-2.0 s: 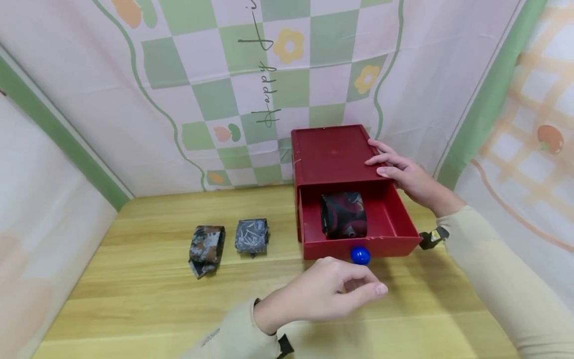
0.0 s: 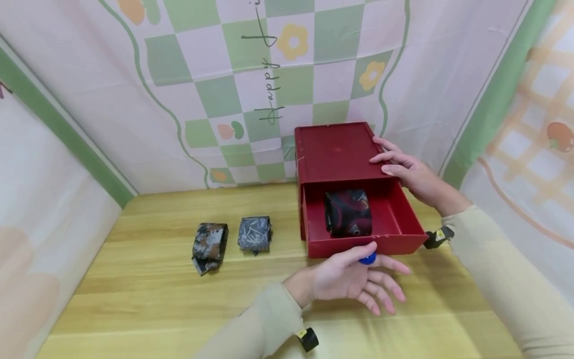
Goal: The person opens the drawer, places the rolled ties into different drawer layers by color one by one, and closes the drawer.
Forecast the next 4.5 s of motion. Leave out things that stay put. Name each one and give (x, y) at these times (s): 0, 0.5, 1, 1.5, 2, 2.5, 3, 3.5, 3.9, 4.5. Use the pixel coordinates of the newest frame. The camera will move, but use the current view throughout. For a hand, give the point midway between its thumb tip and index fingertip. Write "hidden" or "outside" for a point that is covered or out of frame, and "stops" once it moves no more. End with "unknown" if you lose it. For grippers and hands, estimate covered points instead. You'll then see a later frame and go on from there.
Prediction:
red drawer with blue knob: (364, 233) (364, 234) (364, 234) (363, 233) (361, 225) (362, 222) (357, 216) (356, 213) (355, 211) (354, 206)
left hand: (404, 259) (405, 264) (405, 266) (403, 265) (398, 258) (390, 249) (380, 240) (381, 235) (379, 231) (378, 224)

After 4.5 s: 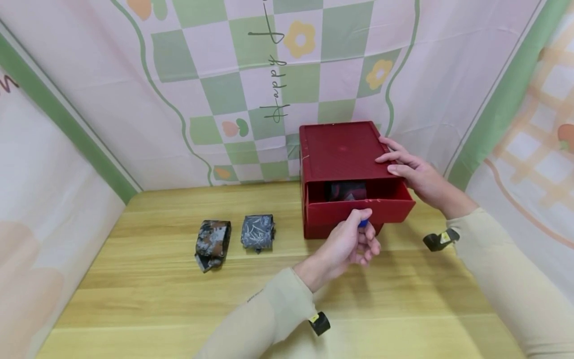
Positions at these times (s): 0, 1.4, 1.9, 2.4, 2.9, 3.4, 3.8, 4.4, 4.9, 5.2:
red drawer with blue knob: (360, 205) (355, 195) stops
left hand: (383, 224) (378, 208) (377, 205) (377, 203) (376, 201) (376, 201) (380, 204) (371, 224) (368, 230) (369, 229)

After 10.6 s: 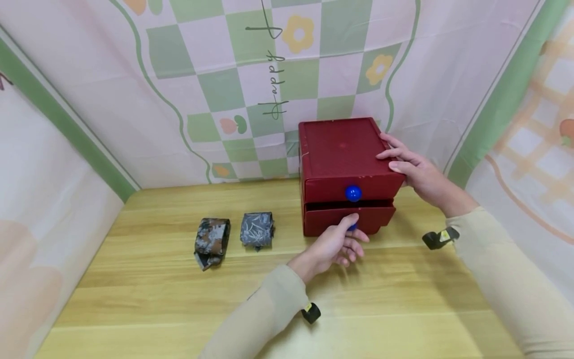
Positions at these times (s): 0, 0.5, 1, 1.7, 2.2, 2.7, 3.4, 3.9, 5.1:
red drawer with blue knob: (350, 217) (351, 220) (352, 221) (353, 224) (353, 226) (353, 228) (354, 233) (357, 239) (358, 247)
left hand: (374, 228) (375, 234) (376, 237) (378, 242) (378, 246) (378, 248) (379, 258) (384, 271) (386, 290)

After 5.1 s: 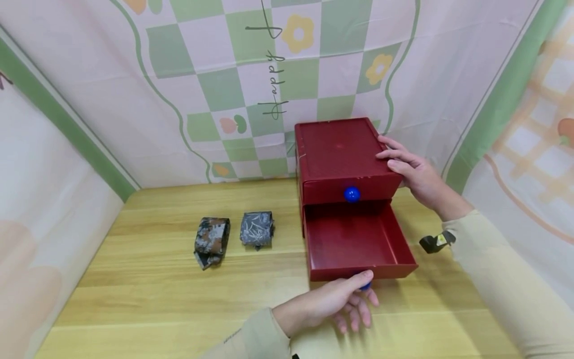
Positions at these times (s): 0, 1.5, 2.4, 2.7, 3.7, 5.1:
left hand: (386, 290) (389, 337) (324, 244) (280, 216) (211, 218) (215, 225)

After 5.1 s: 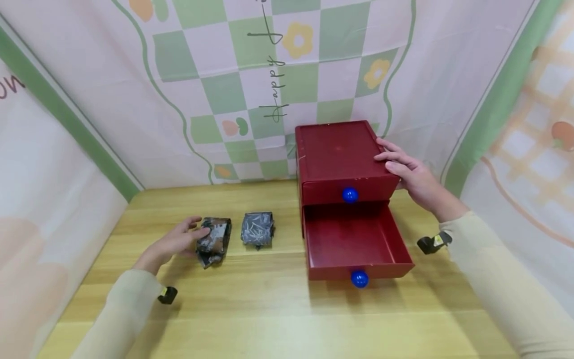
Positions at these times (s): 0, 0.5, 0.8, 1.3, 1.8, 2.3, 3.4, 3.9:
left hand: (216, 224) (221, 229) stops

